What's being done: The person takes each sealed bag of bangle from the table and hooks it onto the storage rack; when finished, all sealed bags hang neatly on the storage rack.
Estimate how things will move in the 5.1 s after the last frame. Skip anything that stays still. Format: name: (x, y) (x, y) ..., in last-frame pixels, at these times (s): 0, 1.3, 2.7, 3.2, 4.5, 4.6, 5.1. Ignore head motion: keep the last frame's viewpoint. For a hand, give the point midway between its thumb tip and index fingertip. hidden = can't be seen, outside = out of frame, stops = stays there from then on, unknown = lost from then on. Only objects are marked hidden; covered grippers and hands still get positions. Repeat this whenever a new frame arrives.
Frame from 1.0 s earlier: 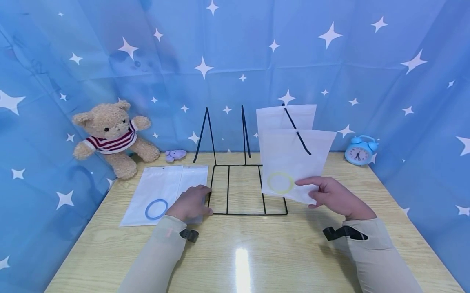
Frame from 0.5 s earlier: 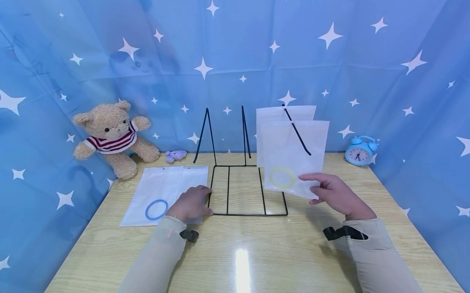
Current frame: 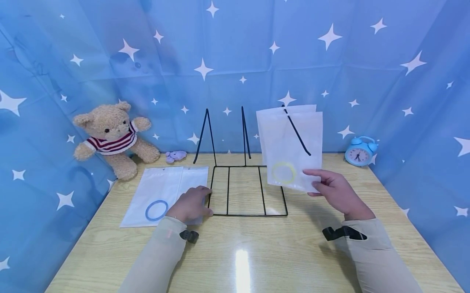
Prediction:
white sealed bag with yellow bangle: (292, 151) (286, 138) stops
white sealed bag with blue bangle: (153, 196) (153, 196) (153, 196) (158, 195) (161, 191) (164, 188) (172, 180)
left hand: (219, 202) (218, 201) (148, 193) (145, 198) (148, 190) (150, 188) (156, 180)
right hand: (314, 177) (300, 188) (289, 203) stops

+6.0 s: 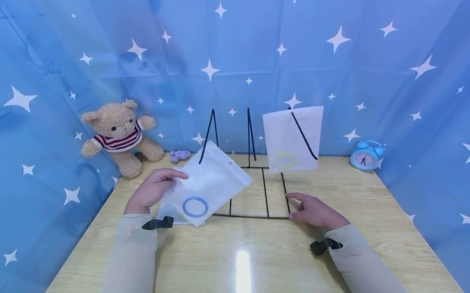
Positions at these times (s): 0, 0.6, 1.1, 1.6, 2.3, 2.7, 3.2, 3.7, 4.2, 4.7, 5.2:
white sealed bag with blue bangle: (205, 184) (228, 191) (230, 180) (229, 179) (232, 178) (239, 179) (247, 182) (250, 180) (247, 182) stops
left hand: (186, 180) (201, 185) (201, 181) (202, 180) (209, 182) (216, 186) (223, 192) (227, 200) (228, 201) (226, 201) (225, 198)

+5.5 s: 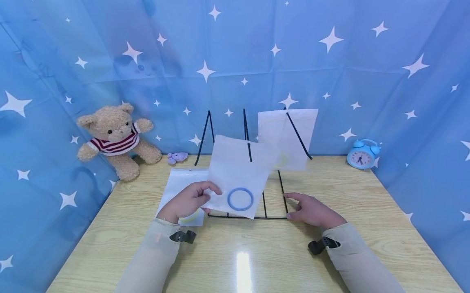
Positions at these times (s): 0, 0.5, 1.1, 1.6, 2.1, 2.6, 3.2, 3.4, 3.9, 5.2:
white sealed bag with blue bangle: (237, 177) (236, 172) (235, 168) (234, 163) (231, 159) (230, 151) (232, 148) (231, 148) (236, 143) (236, 143)
left hand: (221, 196) (221, 192) (221, 189) (219, 186) (217, 181) (216, 178) (220, 178) (219, 176) (213, 175) (179, 190)

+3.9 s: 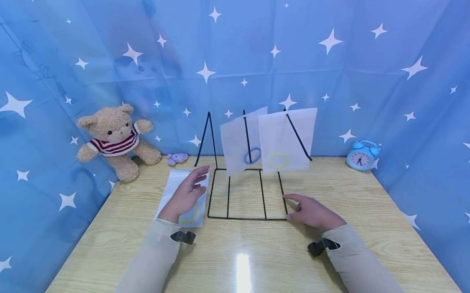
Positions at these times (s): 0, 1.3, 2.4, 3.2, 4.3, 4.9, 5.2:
white sealed bag with yellow bangle: (181, 197) (181, 197) (188, 199) (189, 199) (189, 196) (188, 187) (188, 184)
left hand: (212, 176) (179, 191) (179, 197) (179, 198) (181, 199) (178, 187) (175, 183)

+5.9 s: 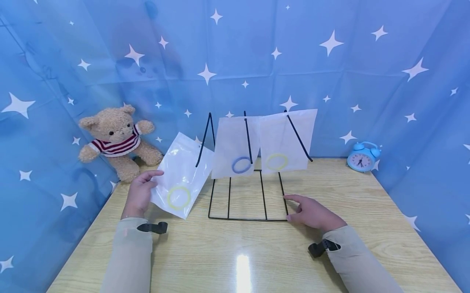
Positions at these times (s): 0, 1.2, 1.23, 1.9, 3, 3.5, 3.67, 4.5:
white sealed bag with yellow bangle: (181, 175) (179, 176) (179, 176) (180, 186) (187, 185) stops

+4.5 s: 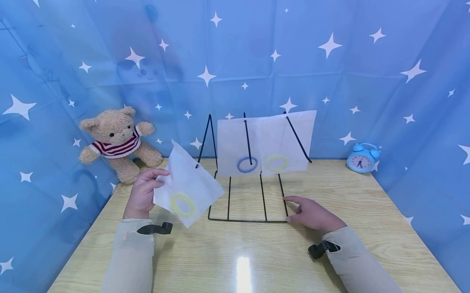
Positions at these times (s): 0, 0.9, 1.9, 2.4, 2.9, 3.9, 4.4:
white sealed bag with yellow bangle: (186, 185) (195, 176) (197, 189) (199, 175) (201, 164) (207, 154) hidden
left hand: (170, 178) (179, 174) (188, 184) (186, 178) (187, 174) (196, 173) unknown

